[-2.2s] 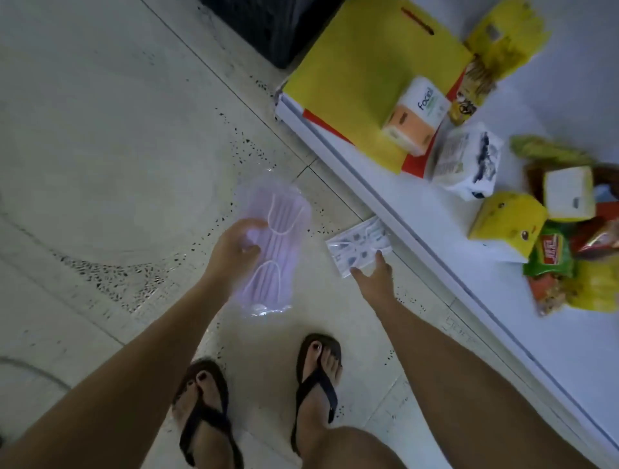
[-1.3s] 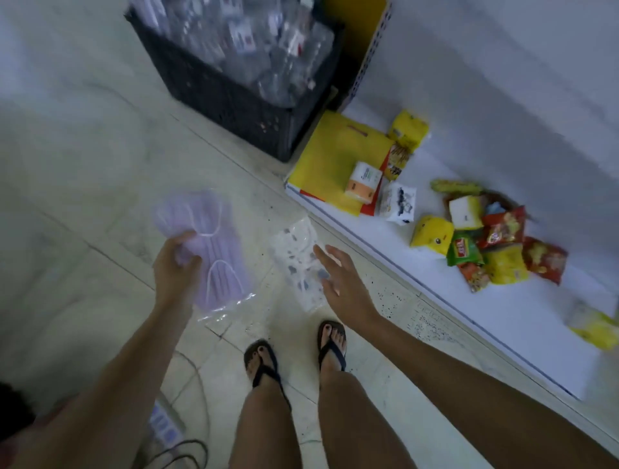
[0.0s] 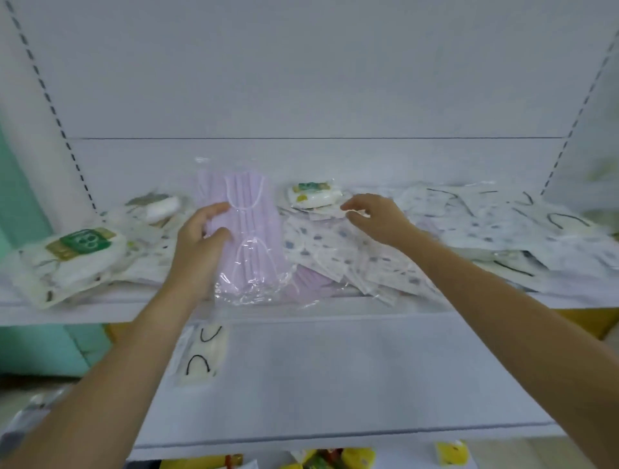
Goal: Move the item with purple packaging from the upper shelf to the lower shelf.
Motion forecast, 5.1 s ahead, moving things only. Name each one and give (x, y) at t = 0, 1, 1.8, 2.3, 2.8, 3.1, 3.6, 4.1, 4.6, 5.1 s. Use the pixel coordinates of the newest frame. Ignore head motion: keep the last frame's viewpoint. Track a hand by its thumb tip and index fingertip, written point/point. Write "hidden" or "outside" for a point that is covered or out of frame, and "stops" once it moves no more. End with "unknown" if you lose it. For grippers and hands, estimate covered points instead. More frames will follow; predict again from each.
stack of purple mask packets: (244, 235) (404, 218) (497, 228) (496, 216) (500, 210) (493, 203) (454, 216) (272, 343) (223, 460) (259, 359)
left hand: (226, 232)/(229, 200) (405, 207)/(412, 184) (520, 217)/(524, 198) (522, 210)/(525, 188) (543, 183)/(530, 178) (527, 175)/(514, 173) (493, 202)/(449, 165) (278, 374)/(251, 327) outside/(204, 465) (229, 388)/(228, 369)
right hand: (348, 213)/(340, 210) (526, 218)/(518, 209) (582, 220)/(564, 210) outside/(616, 183) outside (584, 197)/(574, 181) (523, 197)/(532, 160) (309, 334)/(296, 304) outside/(237, 456) (263, 366)/(266, 355)

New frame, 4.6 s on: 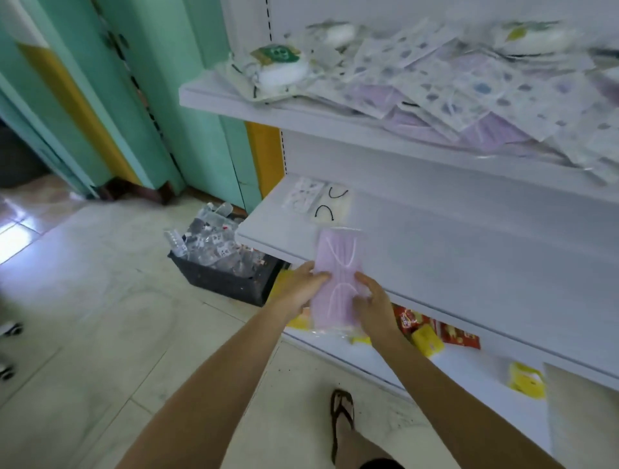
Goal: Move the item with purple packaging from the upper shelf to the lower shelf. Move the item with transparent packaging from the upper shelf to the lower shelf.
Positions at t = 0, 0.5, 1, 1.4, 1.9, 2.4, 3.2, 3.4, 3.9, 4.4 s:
stack of purple mask packets: (338, 278) (373, 228) (368, 215) (365, 222) stops
stack of clear patterned mask packets: hidden hidden hidden hidden hidden hidden outside outside (614, 62) (601, 37)
left hand: (334, 277)/(329, 270) (349, 236)/(349, 223) (348, 232)/(357, 223) (340, 226)/(347, 215) (300, 198)/(310, 179) (388, 112)/(408, 91) outside outside outside/(609, 63) (554, 72)/(578, 22)
right hand: (357, 301)/(354, 275) (379, 232)/(384, 225) (372, 225)/(375, 218) (365, 236)/(372, 219) (324, 186)/(324, 156) (468, 108)/(472, 75) outside outside outside outside

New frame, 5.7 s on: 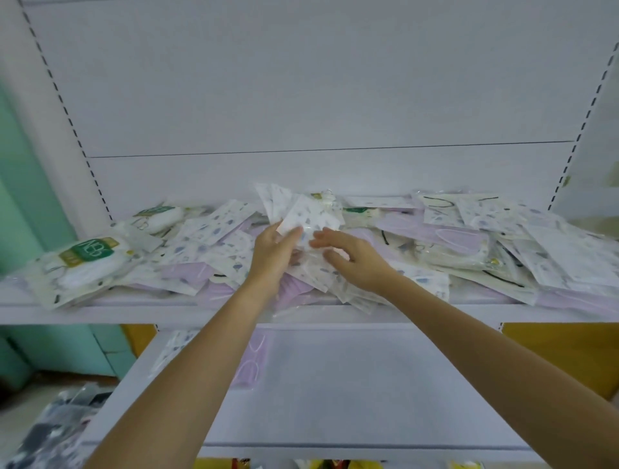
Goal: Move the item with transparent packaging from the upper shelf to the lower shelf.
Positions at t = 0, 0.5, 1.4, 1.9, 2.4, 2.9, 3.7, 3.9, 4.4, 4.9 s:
stack of clear patterned mask packets: (302, 220) (285, 234) (311, 238) (291, 243) (253, 256) (221, 270) (223, 281) (231, 281) (182, 281) (135, 299)
left hand: (298, 224)/(302, 223) (268, 251)/(264, 201) (296, 257)/(302, 225) (306, 264)/(305, 246) (248, 281)/(230, 231) (221, 284)/(214, 260) (210, 298)/(214, 266) (219, 297)/(226, 270) (172, 309)/(150, 255) (122, 317)/(114, 277)
right hand: (324, 250)/(307, 242) (304, 228)/(320, 192) (381, 301)/(375, 284) (310, 248)/(298, 244) (322, 292)/(327, 285) (305, 307)/(297, 283) (338, 318)/(338, 289) (353, 298)/(357, 280) (229, 306)/(240, 280) (253, 298)/(255, 290)

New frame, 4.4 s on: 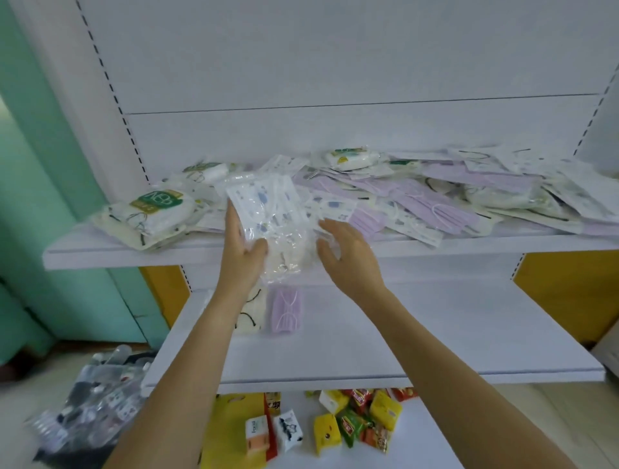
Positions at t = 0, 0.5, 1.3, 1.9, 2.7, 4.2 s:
stack of clear patterned mask packets: (271, 218) (225, 236) (199, 202) (180, 172) (170, 180) (192, 330)
left hand: (264, 242)/(240, 193) (217, 251)/(203, 216) (188, 215)/(140, 168) (171, 179)/(164, 149) (164, 188)/(156, 161) (181, 366)/(173, 359)
right hand: (318, 237)/(321, 216) (331, 234)/(326, 229) (266, 213)/(262, 200) (255, 193)/(256, 191) (246, 192)/(248, 199) (209, 332)/(215, 311)

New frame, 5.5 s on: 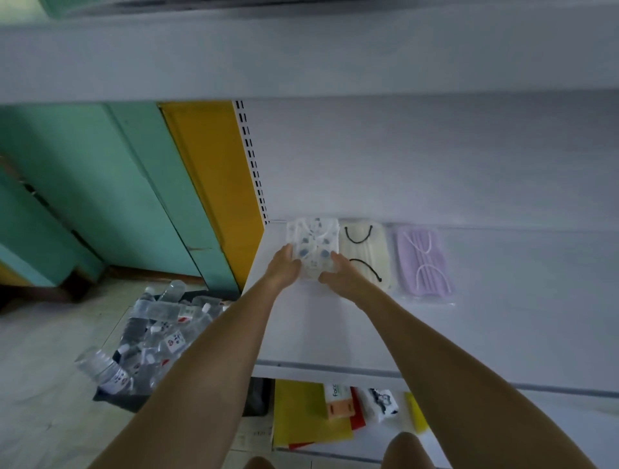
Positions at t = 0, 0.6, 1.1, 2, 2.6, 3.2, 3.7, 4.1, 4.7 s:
left hand: (297, 261)/(298, 253) (277, 293)/(260, 275) (106, 418)/(135, 338) unknown
right hand: (319, 277)/(323, 258) (334, 343)/(329, 306) outside/(218, 468) outside outside outside outside outside outside

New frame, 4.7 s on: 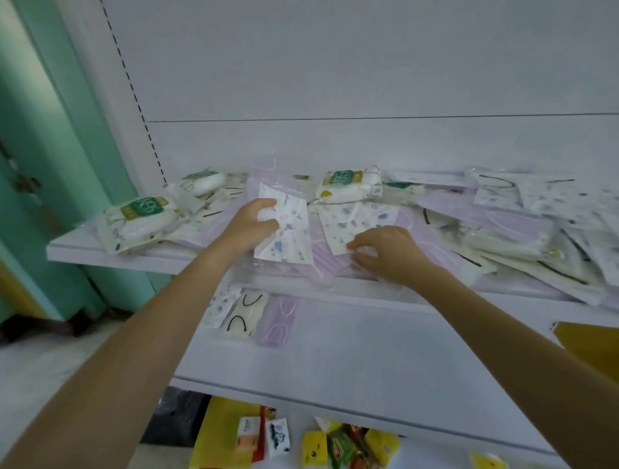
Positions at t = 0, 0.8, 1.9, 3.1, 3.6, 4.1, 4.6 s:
stack of clear patterned mask packets: (284, 226) (272, 243) (288, 245) (306, 240) (310, 205) (357, 173) (380, 162)
single purple mask packet: (269, 184) (257, 196) stops
left hand: (278, 221)/(277, 198) (272, 227)/(259, 211) (276, 213)/(286, 221) (288, 223)/(296, 219) (295, 203)/(275, 156) (341, 172)/(345, 151) (378, 150)/(368, 140)
right hand: (350, 249)/(345, 241) (304, 307)/(302, 265) (317, 251)/(315, 246) (362, 241)/(356, 230) (359, 223)/(362, 202) (442, 187)/(440, 170) (438, 142)/(430, 146)

